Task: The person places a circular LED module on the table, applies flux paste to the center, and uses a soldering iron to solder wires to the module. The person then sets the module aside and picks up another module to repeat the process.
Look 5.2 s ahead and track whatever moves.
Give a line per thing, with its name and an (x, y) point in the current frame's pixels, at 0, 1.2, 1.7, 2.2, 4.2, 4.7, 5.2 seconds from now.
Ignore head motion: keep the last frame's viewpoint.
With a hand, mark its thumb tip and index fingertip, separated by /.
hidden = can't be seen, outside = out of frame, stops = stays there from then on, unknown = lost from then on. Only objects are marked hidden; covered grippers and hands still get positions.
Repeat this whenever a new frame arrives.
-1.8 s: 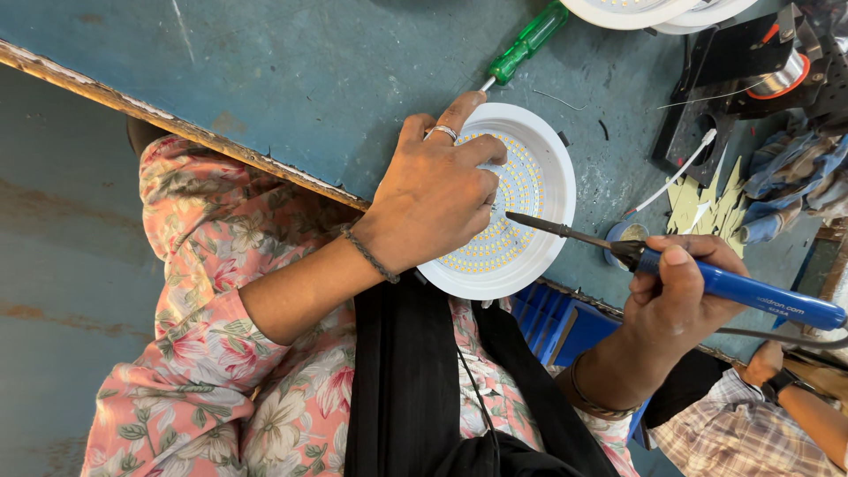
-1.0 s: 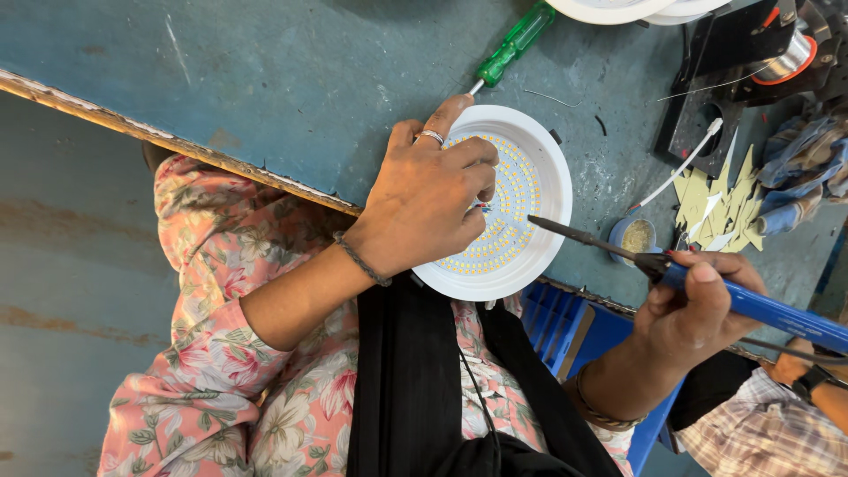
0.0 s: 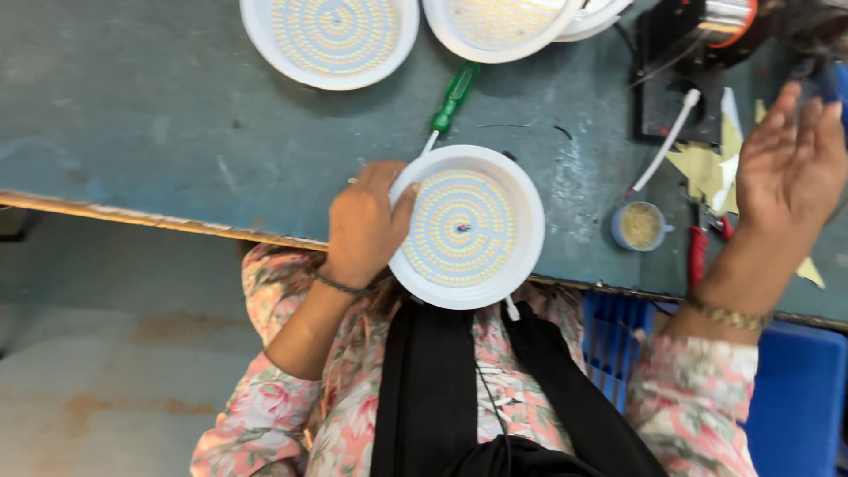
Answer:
round white LED module: (464, 228) (754, 296) outside outside stops
left hand: (414, 186)/(406, 171) (570, 324)/(577, 214) (338, 208)/(317, 168) (335, 259)/(367, 202) (293, 212)/(312, 202) (401, 348)/(401, 360) (299, 290)/(289, 268)
right hand: (842, 104)/(820, 96) outside/(825, 319) outside outside unknown

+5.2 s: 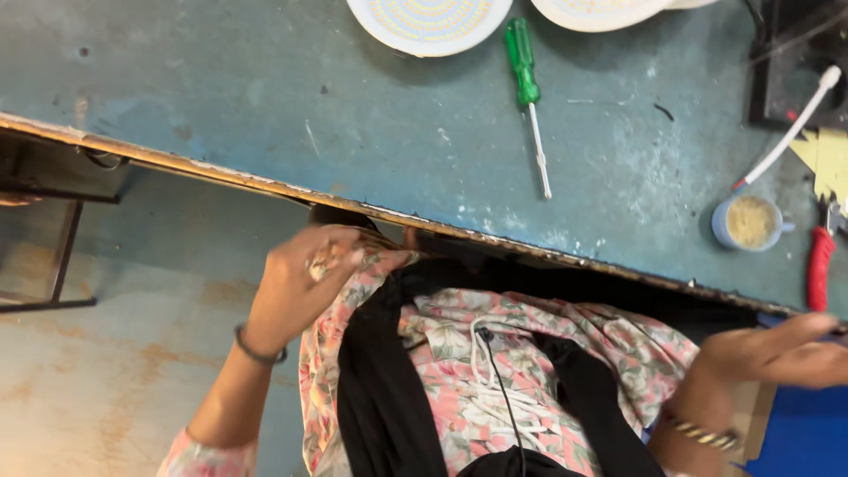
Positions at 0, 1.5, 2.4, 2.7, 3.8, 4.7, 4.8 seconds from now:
round white LED module: (429, 11) (385, 131) (403, 83) (418, 79) stops
short white cable: (791, 133) (791, 133) (791, 133) (776, 113) (566, 179) (547, 188) (548, 197)
left hand: (360, 261)/(351, 238) (382, 218)/(380, 177) (418, 193)/(414, 141) (497, 196)/(510, 167) (558, 190)/(563, 181) (585, 161)/(590, 162) (589, 161)/(590, 160)
right hand: (790, 309)/(834, 311) (633, 122)/(637, 113) (777, 215)/(775, 199) (743, 139)/(741, 129) (596, 174)/(615, 136) (598, 161)/(615, 158) (596, 164)/(612, 156)

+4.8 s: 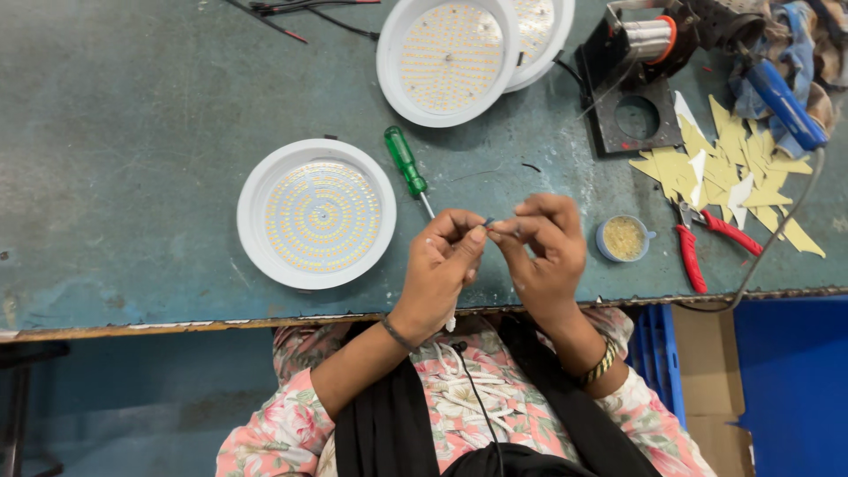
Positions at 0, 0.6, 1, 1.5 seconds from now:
short white cable: (461, 269) (463, 297) (469, 304) (460, 294)
left hand: (484, 233)/(486, 229) (459, 277)/(449, 271) (471, 276)/(465, 271) (476, 277)/(473, 267)
right hand: (491, 231)/(501, 224) (469, 275)/(478, 268) (481, 273)/(489, 267) (493, 269)/(496, 265)

